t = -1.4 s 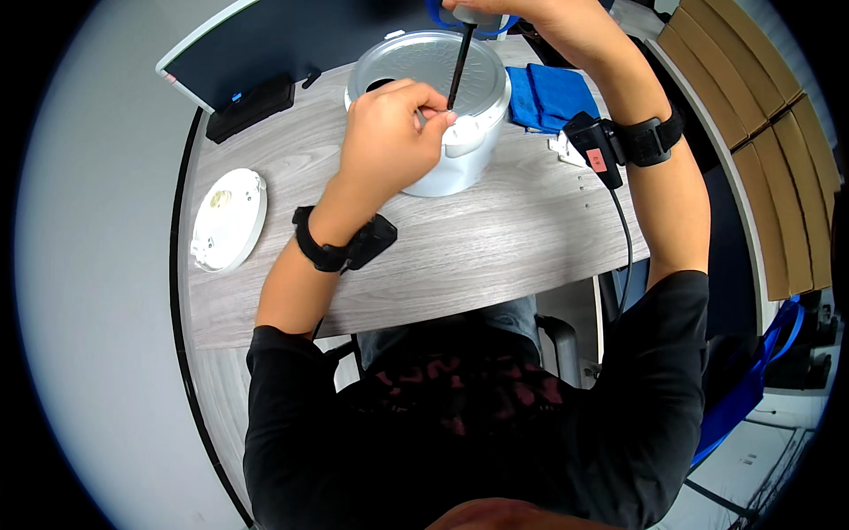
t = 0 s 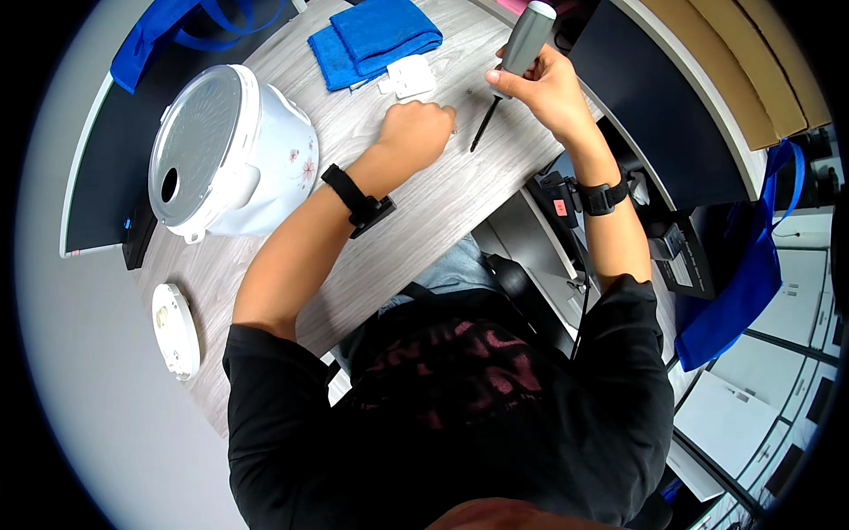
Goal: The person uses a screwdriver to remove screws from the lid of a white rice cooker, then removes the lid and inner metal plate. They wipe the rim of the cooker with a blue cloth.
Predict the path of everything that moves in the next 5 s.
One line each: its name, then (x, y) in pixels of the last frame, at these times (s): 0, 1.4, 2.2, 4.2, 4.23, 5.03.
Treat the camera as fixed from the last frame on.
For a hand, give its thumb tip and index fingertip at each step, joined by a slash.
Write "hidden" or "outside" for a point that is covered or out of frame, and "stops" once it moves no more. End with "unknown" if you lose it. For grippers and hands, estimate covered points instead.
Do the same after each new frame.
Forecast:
grey-handled screwdriver: (509, 76) (254, 124) (145, 124) (139, 144) (139, 143) (151, 138)
left hand: (447, 126)/(437, 128) (233, 199)/(205, 180) (246, 182)/(223, 174) (231, 174)/(217, 174) (230, 175)/(216, 175) (223, 177)/(217, 175)
right hand: (483, 78)/(498, 57) (232, 149)/(241, 126) (103, 125)/(117, 94) (115, 159)/(109, 129) (115, 155)/(109, 126) (133, 147)/(124, 121)

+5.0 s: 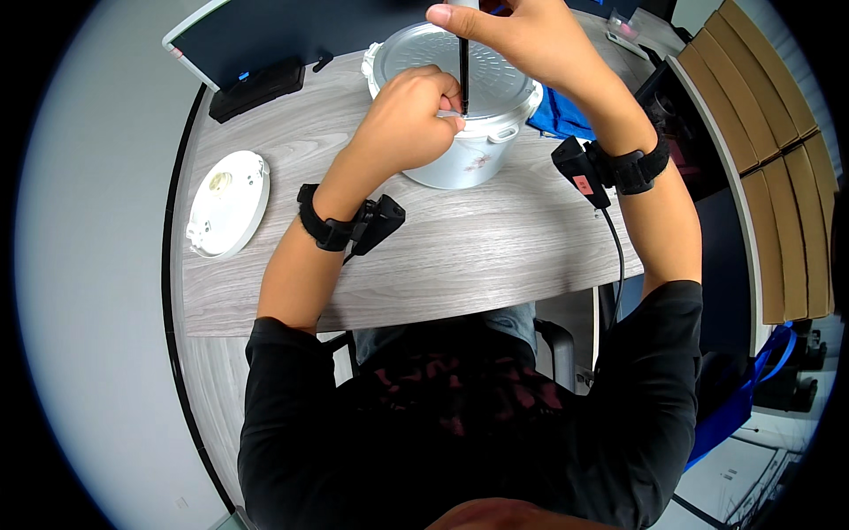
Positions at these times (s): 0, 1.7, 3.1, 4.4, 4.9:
grey-handled screwdriver: (463, 36) (498, 36) (654, 208) (607, 226) (530, 141)
left hand: (458, 120)/(451, 113) (455, 119)/(453, 108) (580, 223)/(577, 222) (581, 215)/(585, 209) (516, 229)/(530, 194)
right hand: (447, 24)/outside outside (653, 186)/(653, 192) (607, 205)/(606, 206) (515, 132)/(530, 115)

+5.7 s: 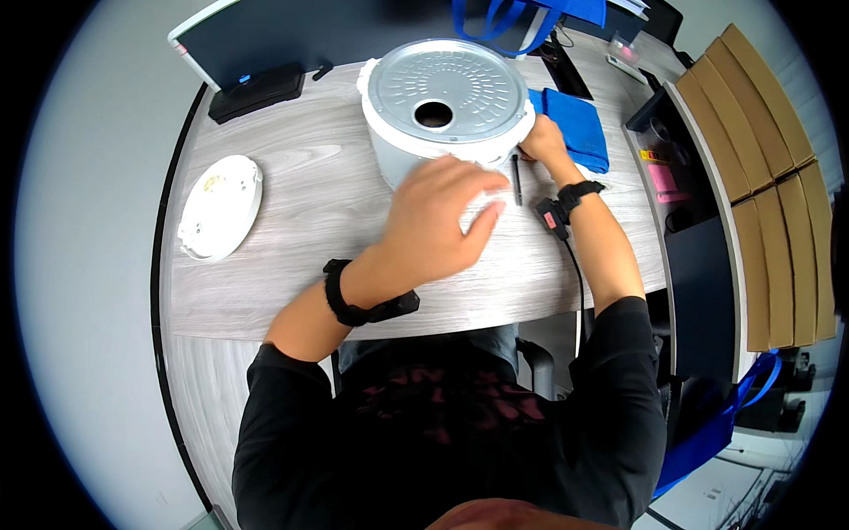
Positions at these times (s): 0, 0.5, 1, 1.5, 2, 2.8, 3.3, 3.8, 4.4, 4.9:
white rice cooker body: (446, 122) (445, 124) (448, 110) (452, 105) (453, 107) (443, 97) stops
round metal inner plate: (446, 90) (446, 90) (440, 77) (444, 69) (446, 64) (314, 143) (309, 169) stops
left hand: (492, 213)/(498, 173) (454, 151)/(376, 89) (414, 123)/(370, 56) (416, 107)/(399, 68) (417, 99)/(409, 68) (315, 212)/(301, 171) (328, 231)/(308, 196) (330, 232)/(309, 195) (328, 232)/(306, 199) (390, 184)/(376, 131)
right hand: (509, 136)/(521, 135) (538, 112)/(534, 67) (539, 101)/(524, 64) (505, 125)/(511, 65) (502, 112)/(512, 71) (353, 193)/(358, 136) (342, 193)/(360, 164) (335, 202)/(353, 171) (347, 197)/(348, 155) (470, 174)/(465, 160)

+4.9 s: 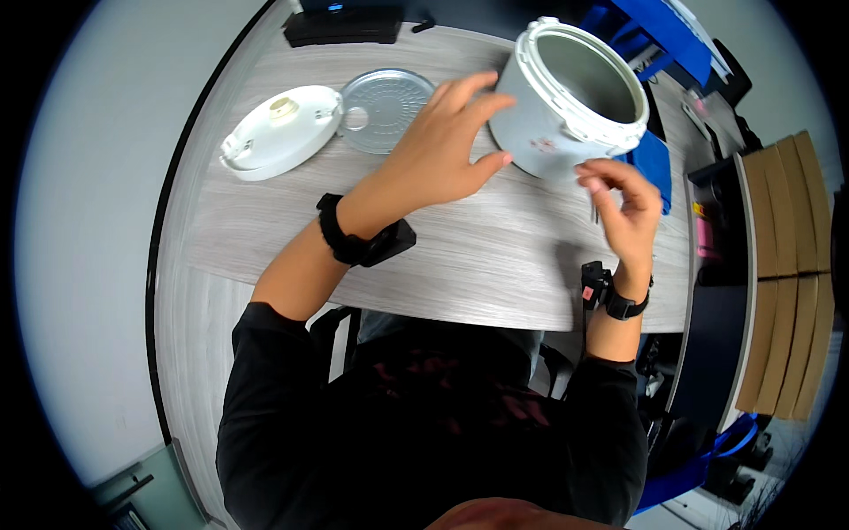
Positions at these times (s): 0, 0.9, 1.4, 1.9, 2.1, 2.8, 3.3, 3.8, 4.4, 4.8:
white rice cooker body: (568, 101) (561, 107) (546, 113) (538, 107) stops
blue cloth: (650, 167) (650, 167) (650, 167) (650, 167) (650, 167) (626, 157) (673, 129) (646, 206) (639, 187) (673, 181)
left hand: (506, 162)/(510, 103) (543, 140)/(540, 91) (523, 148)/(529, 102) (542, 151)/(543, 130) (580, 195)/(588, 189) (608, 210)/(612, 192) (633, 180)/(611, 138) (638, 197)/(628, 166) (633, 239)/(643, 162) (627, 262)/(659, 166)
right hand: (584, 180)/(583, 165) (579, 161)/(605, 120) (584, 167)/(604, 126) (572, 165)/(594, 124) (640, 160)/(658, 136) (648, 170)/(651, 180) (690, 135)/(696, 118) (676, 229)/(679, 208) (613, 239)/(659, 188) (636, 194)/(692, 173)

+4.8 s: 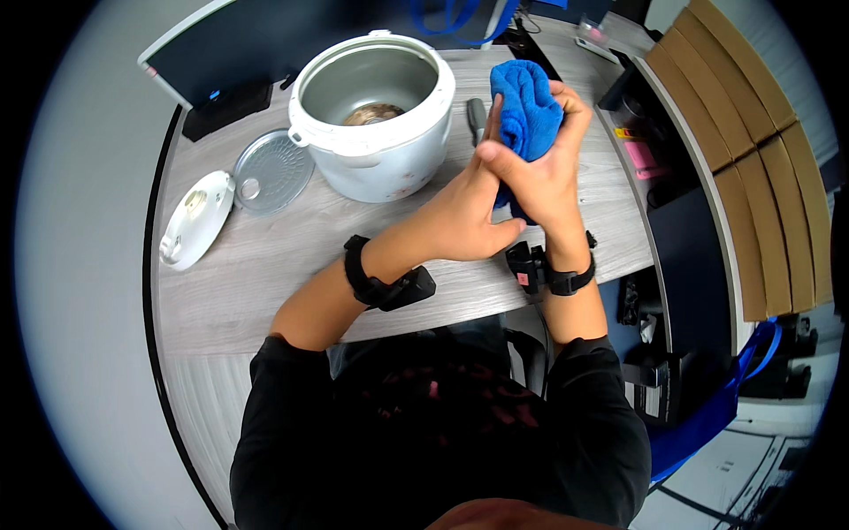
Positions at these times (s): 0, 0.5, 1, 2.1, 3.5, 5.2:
white rice cooker body: (374, 118) (374, 118) (358, 106) stops
blue cloth: (525, 115) (452, 79) (429, 85) (420, 115) (446, 91) (444, 98)
left hand: (516, 221)/(503, 109) (369, 161)/(374, 112) (387, 153)/(370, 116) (387, 140)/(372, 109) stops
right hand: (474, 150)/(542, 95) (457, 109)/(471, 33) (445, 115)/(433, 54) (438, 131)/(411, 81) (443, 112)/(434, 60) (458, 122)/(428, 79)

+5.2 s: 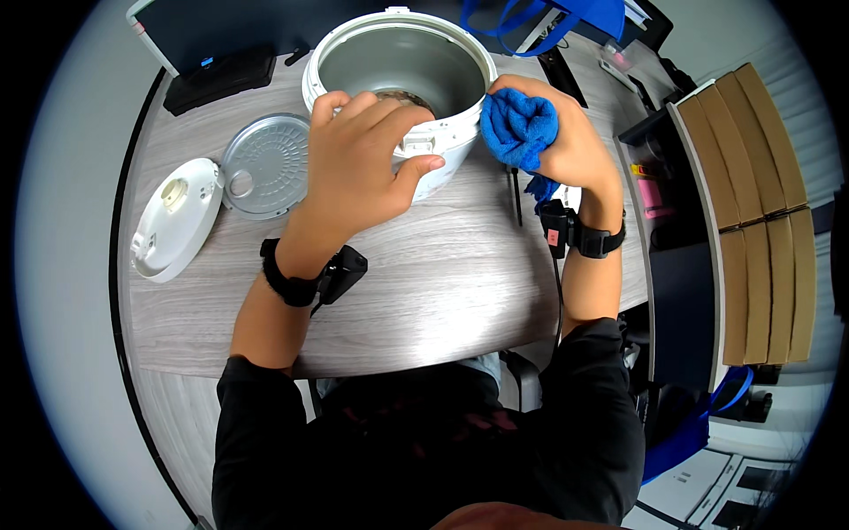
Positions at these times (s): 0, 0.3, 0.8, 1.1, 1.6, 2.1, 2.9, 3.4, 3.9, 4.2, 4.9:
blue cloth: (519, 130) (513, 133) (528, 120) (523, 119) (487, 148) (526, 118) (485, 162) (482, 164) (479, 177) stops
left hand: (438, 160)/(425, 120) (439, 160)/(425, 120) (440, 159)/(426, 121) (441, 159)/(425, 120) (438, 157)/(426, 118) (435, 158)/(425, 120) (423, 164)/(420, 118) (412, 164)/(420, 114) stops
right hand: (512, 150)/(493, 96) (509, 149)/(490, 101) (513, 140)/(506, 85) (506, 143)/(495, 91) (488, 166)/(464, 115) (504, 131)/(511, 80) (488, 171)/(467, 128) (485, 174)/(462, 129) (483, 185)/(456, 149) (480, 189)/(455, 150) (485, 182)/(465, 139)

